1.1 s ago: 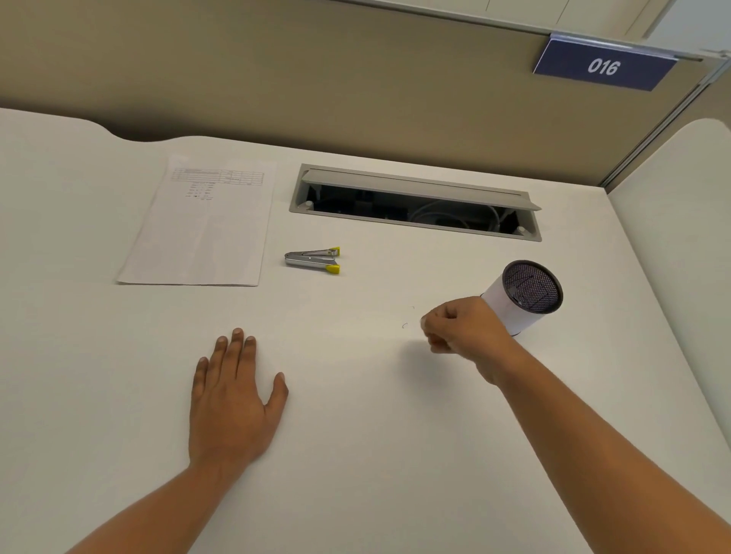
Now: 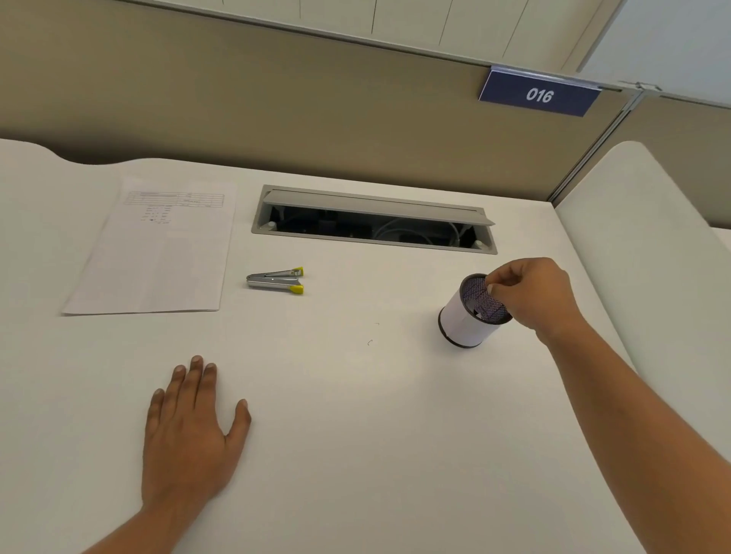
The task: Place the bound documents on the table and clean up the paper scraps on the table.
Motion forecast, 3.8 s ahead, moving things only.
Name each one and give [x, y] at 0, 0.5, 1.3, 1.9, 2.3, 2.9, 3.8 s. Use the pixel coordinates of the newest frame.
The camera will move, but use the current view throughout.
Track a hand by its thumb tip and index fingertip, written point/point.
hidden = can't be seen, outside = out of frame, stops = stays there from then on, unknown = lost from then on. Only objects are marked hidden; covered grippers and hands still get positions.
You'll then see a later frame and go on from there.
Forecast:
right hand: [493, 286]/[487, 285] [395, 322]/[385, 323] [376, 329]/[384, 321] [502, 285]/[502, 297] [492, 280]/[476, 277] [372, 342]/[378, 345] [446, 297]/[447, 312]

